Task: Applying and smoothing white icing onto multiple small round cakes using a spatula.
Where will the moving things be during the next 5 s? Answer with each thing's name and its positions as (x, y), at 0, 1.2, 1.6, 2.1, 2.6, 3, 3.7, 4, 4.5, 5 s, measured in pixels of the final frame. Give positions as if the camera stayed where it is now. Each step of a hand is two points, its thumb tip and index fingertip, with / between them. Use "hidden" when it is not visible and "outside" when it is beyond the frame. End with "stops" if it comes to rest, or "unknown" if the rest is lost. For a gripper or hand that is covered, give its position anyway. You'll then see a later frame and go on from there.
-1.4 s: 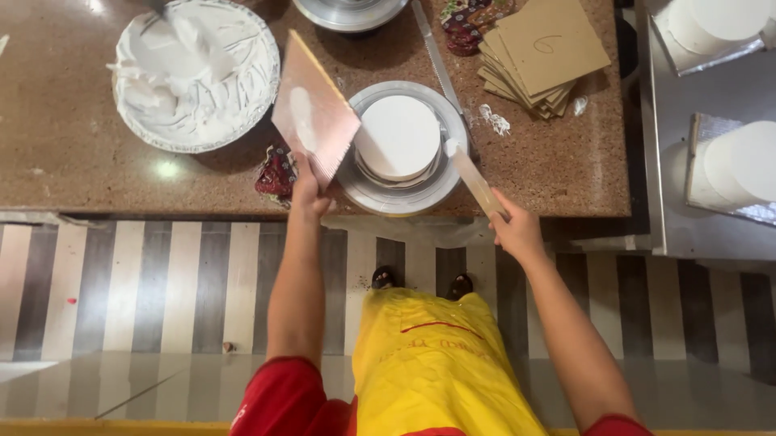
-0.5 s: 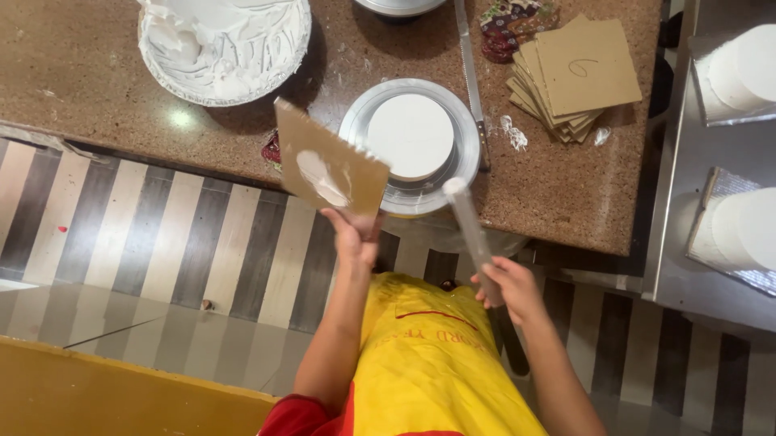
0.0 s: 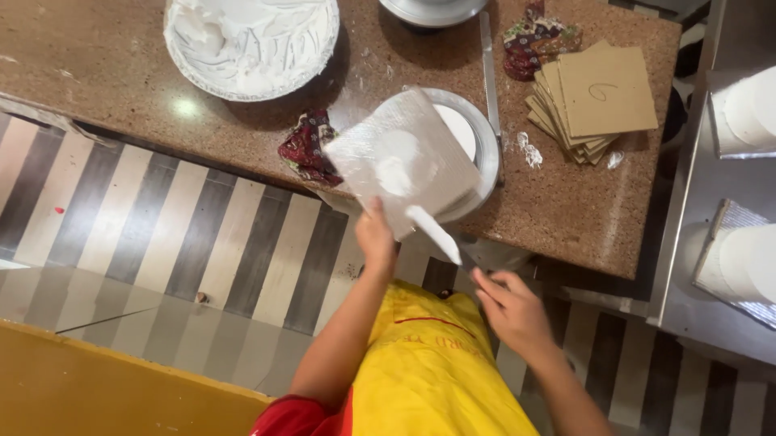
long icing spatula with black handle: (456, 256) (442, 228) (486, 278) (576, 342) outside outside (499, 198) (479, 185) (469, 178) (408, 196)
square silver cake board: (403, 161) (221, 107) (408, 159) (581, 261) (696, 229) outside (739, 211) stops
round white iced cake: (456, 131) (415, 141) (458, 170) (587, 252) (698, 220) outside (751, 202) stops
white iced cake on silver board: (744, 264) (744, 264) (744, 264) (744, 264) (744, 264) outside hidden hidden hidden outside
round metal cake turntable: (446, 153) (446, 153) (446, 153) (446, 153) (446, 153) (446, 153) (403, 128) (420, 136) (435, 143) (420, 148)
left hand: (371, 197)/(386, 211) (223, 168)/(245, 164) (372, 170)/(380, 192) (489, 232)/(500, 247) (575, 191)/(577, 204) (615, 186)/(623, 201) (327, 142)/(339, 134) (377, 224)/(377, 219) (437, 263)/(442, 261) (367, 192)/(382, 187)
right hand: (480, 290)/(478, 265) (450, 242)/(449, 230) (493, 284)/(491, 269) (587, 361)/(577, 362) outside outside (512, 236)/(522, 214) (484, 210)/(490, 184) (474, 211)/(481, 186) (420, 227)/(424, 199)

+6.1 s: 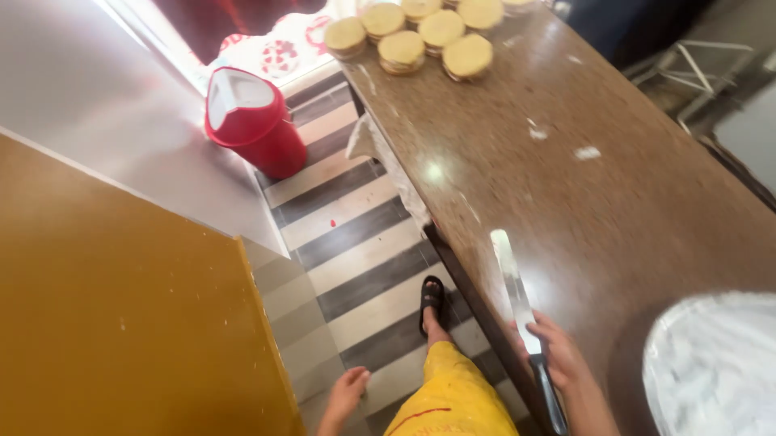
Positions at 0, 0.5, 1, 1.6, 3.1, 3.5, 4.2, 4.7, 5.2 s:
long icing spatula with black handle: (524, 321) (431, 62) (446, 135) (451, 148) outside outside outside outside outside
round yellow sponge cake: (401, 51) (401, 51) (434, 55) (451, 85) outside outside outside outside outside
right hand: (531, 321)/(520, 308) (431, 100)/(436, 83) (450, 136)/(448, 137) (454, 151)/(456, 152) outside outside outside outside outside

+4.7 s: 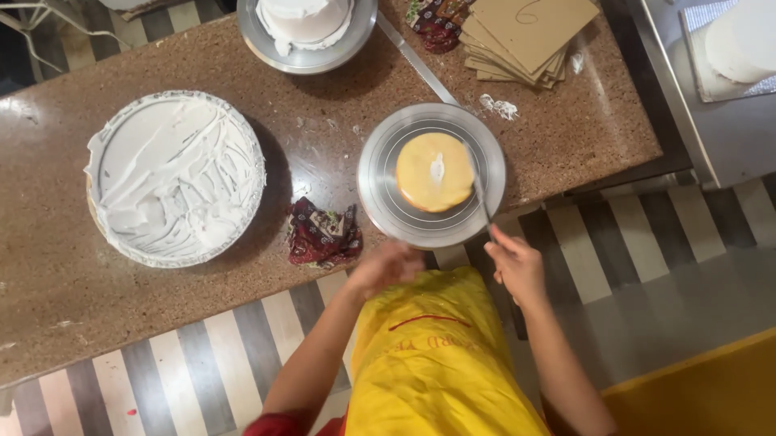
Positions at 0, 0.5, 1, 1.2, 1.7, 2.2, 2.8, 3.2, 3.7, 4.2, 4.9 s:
long icing spatula with black handle: (485, 208) (497, 210) (513, 219) (515, 218) (521, 218) (538, 207) (524, 257) (544, 266) (528, 273) (498, 273) (378, 242)
round metal cake turntable: (432, 174) (443, 176) (449, 176) (452, 173) (449, 169) (452, 169) (454, 168) (451, 173) stops
round yellow sponge cake: (435, 172) (440, 172) (447, 176) (450, 174) (452, 168) (455, 165) (459, 165) (456, 170) (461, 168) (449, 175) (449, 175)
dark red patterned cloth: (324, 234) (324, 234) (324, 234) (324, 234) (324, 234) (324, 234) (324, 234) (324, 234) (324, 234) (346, 230) (332, 238)
left hand: (397, 243)/(403, 240) (372, 215)/(378, 214) (404, 240)/(407, 239) (407, 232)/(393, 222) (443, 214)/(409, 196) (431, 213)/(394, 195) (393, 215)/(398, 206) (387, 209)/(398, 205) (380, 222)/(399, 221) (338, 243)/(333, 243) (325, 248)/(346, 221)
right hand: (493, 244)/(498, 225) (509, 242)/(511, 222) (509, 235)/(508, 217) (514, 230)/(515, 211) (514, 231)/(515, 212) (536, 230)/(537, 210) (552, 271)/(541, 260) (572, 284)/(566, 270) (554, 292)/(546, 278) (525, 285)/(513, 272) (392, 248)/(385, 236)

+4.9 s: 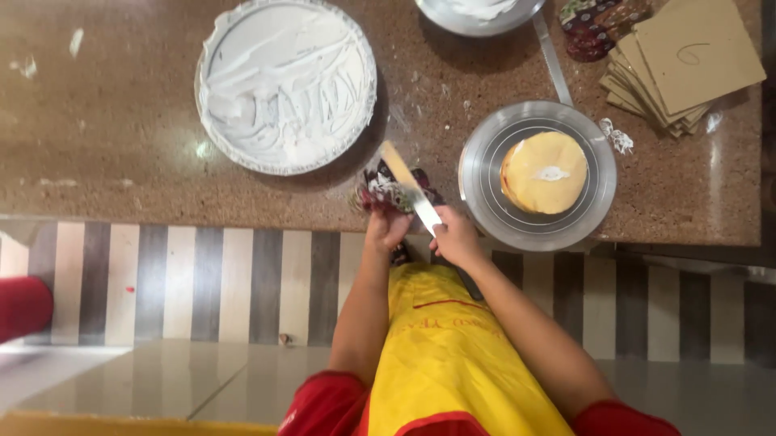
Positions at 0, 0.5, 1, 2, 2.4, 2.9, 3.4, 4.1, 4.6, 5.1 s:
long icing spatula with black handle: (424, 212) (412, 238) (659, 241) (615, 179) (589, 223) (594, 174) (644, 149) (407, 238) (299, 218) outside
round metal cake turntable: (537, 176) (537, 176) (537, 176) (535, 177) (511, 173) (509, 190) (547, 161) (529, 144) hidden hidden
dark red patterned cloth: (394, 191) (391, 189) (396, 194) (465, 155) (443, 203) (484, 120) (430, 127) (392, 148) hidden hidden
left hand: (370, 200)/(397, 180) (391, 183)/(388, 180) (388, 211)/(376, 200) (469, 166)/(461, 160) (452, 205)/(443, 200) (488, 123)/(491, 112) (418, 141)/(417, 134) (285, 289)/(284, 283) (103, 339)/(111, 334) (160, 342)/(170, 344)
right hand: (438, 223)/(433, 208) (422, 256)/(429, 260) (603, 256)/(602, 261) (600, 155)/(615, 156) (554, 221)/(567, 229) (568, 154)/(582, 152) (606, 126)/(622, 121) (421, 262)/(432, 266) (307, 224)/(318, 217) outside

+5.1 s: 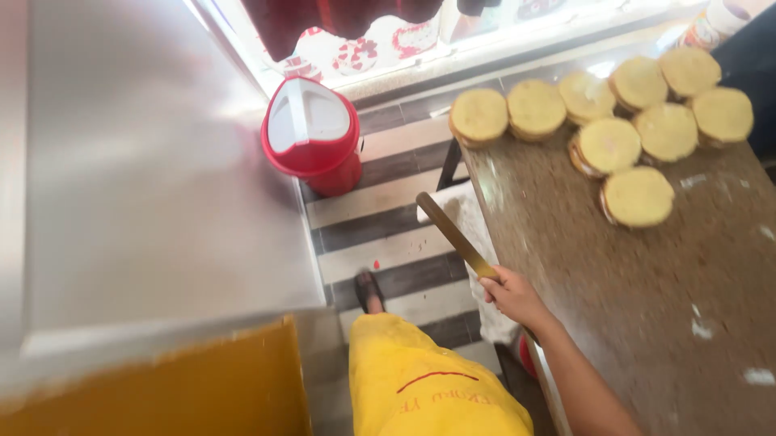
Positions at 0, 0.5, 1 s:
long icing spatula with black handle: (473, 257) (544, 171) (641, 208)
left hand: (371, 421)/(367, 420) (272, 170)/(274, 170) (368, 217)/(365, 202)
right hand: (485, 282)/(481, 283) (531, 194)/(530, 203) (616, 216)/(606, 223)

